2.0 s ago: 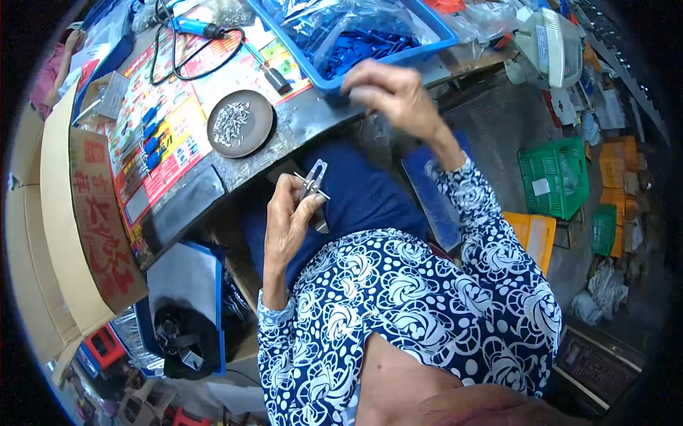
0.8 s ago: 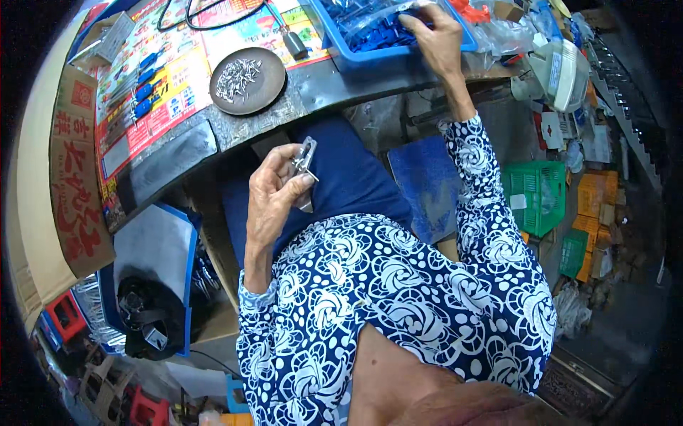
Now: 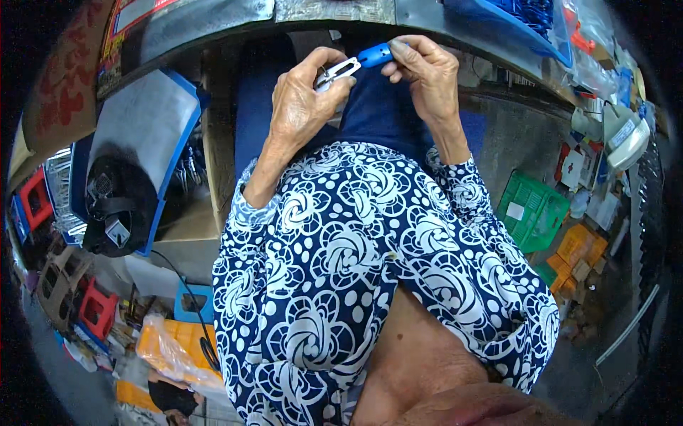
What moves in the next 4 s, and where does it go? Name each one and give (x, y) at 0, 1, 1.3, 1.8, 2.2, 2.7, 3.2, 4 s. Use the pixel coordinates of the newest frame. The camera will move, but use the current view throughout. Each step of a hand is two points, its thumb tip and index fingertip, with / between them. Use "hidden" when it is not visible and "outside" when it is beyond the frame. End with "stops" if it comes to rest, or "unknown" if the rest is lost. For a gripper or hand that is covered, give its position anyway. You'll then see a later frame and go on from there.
silver metal compass body: (329, 77) (326, 108) (324, 124) (324, 134) (325, 136) stops
blue plastic compass cap: (375, 55) (354, 98) (351, 116) (347, 130) (349, 132) (348, 136) stops
left hand: (350, 82)/(343, 64) (343, 113)/(340, 100) (339, 130)/(338, 119) (339, 141)/(338, 130) (342, 143)/(339, 131) stops
right hand: (399, 45)/(389, 42) (373, 89)/(362, 81) (361, 122)/(353, 106) (354, 139)/(348, 122) (355, 142)/(350, 125) (354, 143)/(348, 129) stops

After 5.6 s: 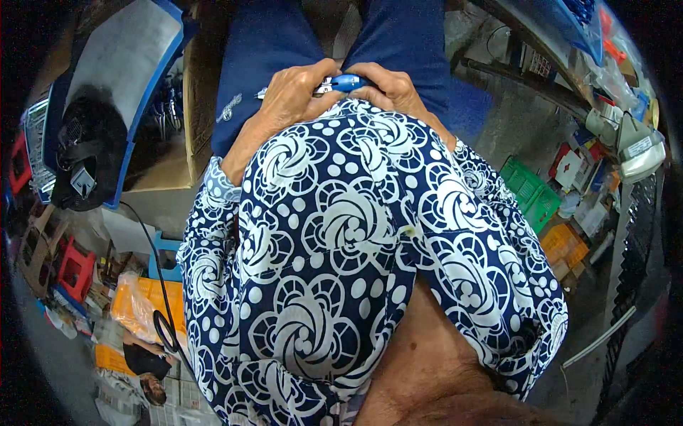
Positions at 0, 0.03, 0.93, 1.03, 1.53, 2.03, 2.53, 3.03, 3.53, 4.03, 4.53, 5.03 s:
silver metal compass body: (323, 86) (323, 86) (326, 88) (326, 87) (317, 53) (280, 2) outside (290, 4) outside outside outside outside
blue plastic compass cap: (345, 82) (344, 82) (347, 82) (347, 82) (343, 45) outside outside outside outside outside stops
left hand: (338, 93)/(335, 77) (339, 94)/(336, 77) (343, 93)/(339, 76) (343, 91)/(339, 75) (336, 59)/(330, 42) (319, 1)/outside outside outside outside outside stops
right hand: (352, 93)/(348, 74) (351, 94)/(348, 74) (358, 90)/(351, 77) (358, 89)/(350, 76) (369, 57)/(365, 28) outside outside outside outside outside outside outside

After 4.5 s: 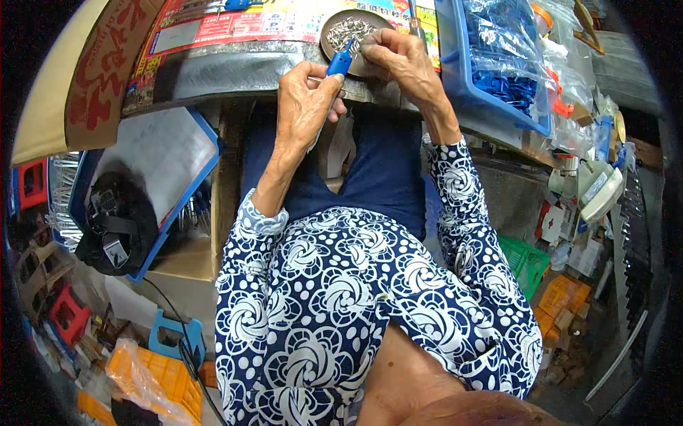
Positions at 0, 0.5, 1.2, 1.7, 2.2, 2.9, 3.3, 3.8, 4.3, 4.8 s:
silver metal compass body: (324, 109) (330, 104) (338, 98) (343, 134) (343, 135) (346, 135) (342, 129) (322, 119) (315, 114) (312, 113)
blue plastic compass cap: (339, 64) (339, 66) (355, 81) (363, 105) (361, 112) (364, 113) (358, 106) (335, 94) (327, 82) (324, 76)
left hand: (341, 77)/(336, 80) (343, 80)/(337, 84) (356, 96)/(349, 95) (361, 109)/(355, 114) (358, 103)/(356, 118) (362, 105)/(360, 121) (356, 99)/(354, 115) (330, 89)/(332, 103) (322, 81)/(325, 89) (326, 84)/(326, 86)
right hand: (366, 47)/(367, 55) (352, 60)/(357, 58) (367, 75)/(367, 55) (373, 92)/(362, 87) (370, 93)/(363, 94) (373, 93)/(365, 94) (369, 84)/(360, 86) (365, 53)/(363, 44) stops

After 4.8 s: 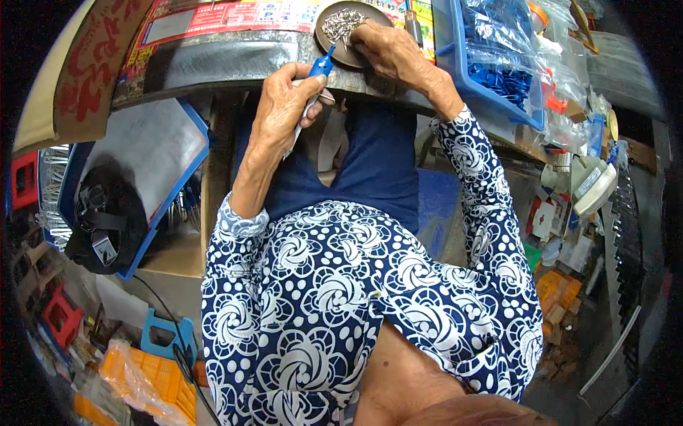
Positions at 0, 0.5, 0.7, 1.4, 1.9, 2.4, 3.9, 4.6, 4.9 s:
silver metal compass body: (308, 104) (307, 104) (308, 103) (319, 93) (325, 112) (333, 133) (329, 156) (267, 141) (227, 83)
blue plastic compass cap: (321, 67) (319, 66) (322, 65) (330, 60) (334, 66) (343, 104) (341, 128) (297, 118) (252, 72)
left hand: (323, 75)/(322, 78) (324, 76)/(321, 76) (325, 74)/(322, 75) (336, 71)/(331, 71) (340, 76)/(336, 76) (342, 111)/(339, 110) (334, 115)/(337, 125) (304, 116)/(300, 108) (265, 77)/(268, 55)
right hand: (361, 46)/(359, 38) (354, 45)/(355, 35) (356, 45)/(358, 35) (344, 55)/(348, 46) (351, 59)/(351, 52) (356, 95)/(342, 87) (350, 104)/(338, 107) (316, 121)/(298, 97) (285, 77)/(272, 60)

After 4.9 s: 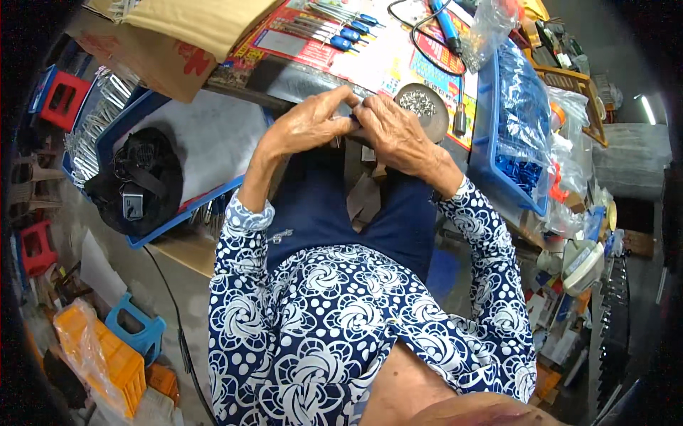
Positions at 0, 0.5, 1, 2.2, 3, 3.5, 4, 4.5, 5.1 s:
silver metal compass body: (334, 116) (307, 53) (300, 45) stops
blue plastic compass cap: (354, 117) (341, 58) (329, 51) stops
left hand: (351, 124)/(355, 108) (302, 85)/(293, 63) (310, 124)/(305, 103) unknown
right hand: (364, 129)/(360, 113) (345, 65)/(354, 57) (331, 57)/(346, 51) outside (300, 148)/(263, 136) outside unknown

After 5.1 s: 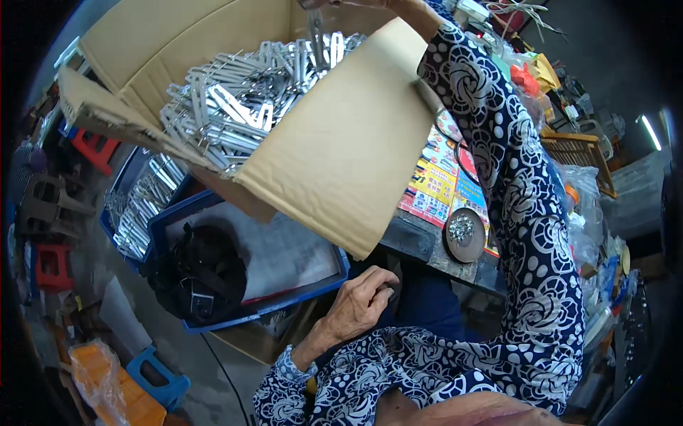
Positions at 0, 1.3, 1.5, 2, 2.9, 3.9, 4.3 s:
silver metal compass body: (316, 37) (452, 216) (452, 234) (450, 253) (443, 257) (415, 248) (410, 253)
left hand: (390, 292)/(394, 282) (446, 227)/(455, 204) (445, 243)/(458, 228) (446, 261)/(460, 246) (452, 261)/(451, 250) (421, 253)/(422, 243) (416, 257)/(417, 246)
right hand: outside (469, 201)/(464, 203) (473, 228)/(468, 225) (467, 257)/(465, 249) (458, 250)/(455, 260) (528, 202)/(528, 197) (513, 193)/(520, 196)

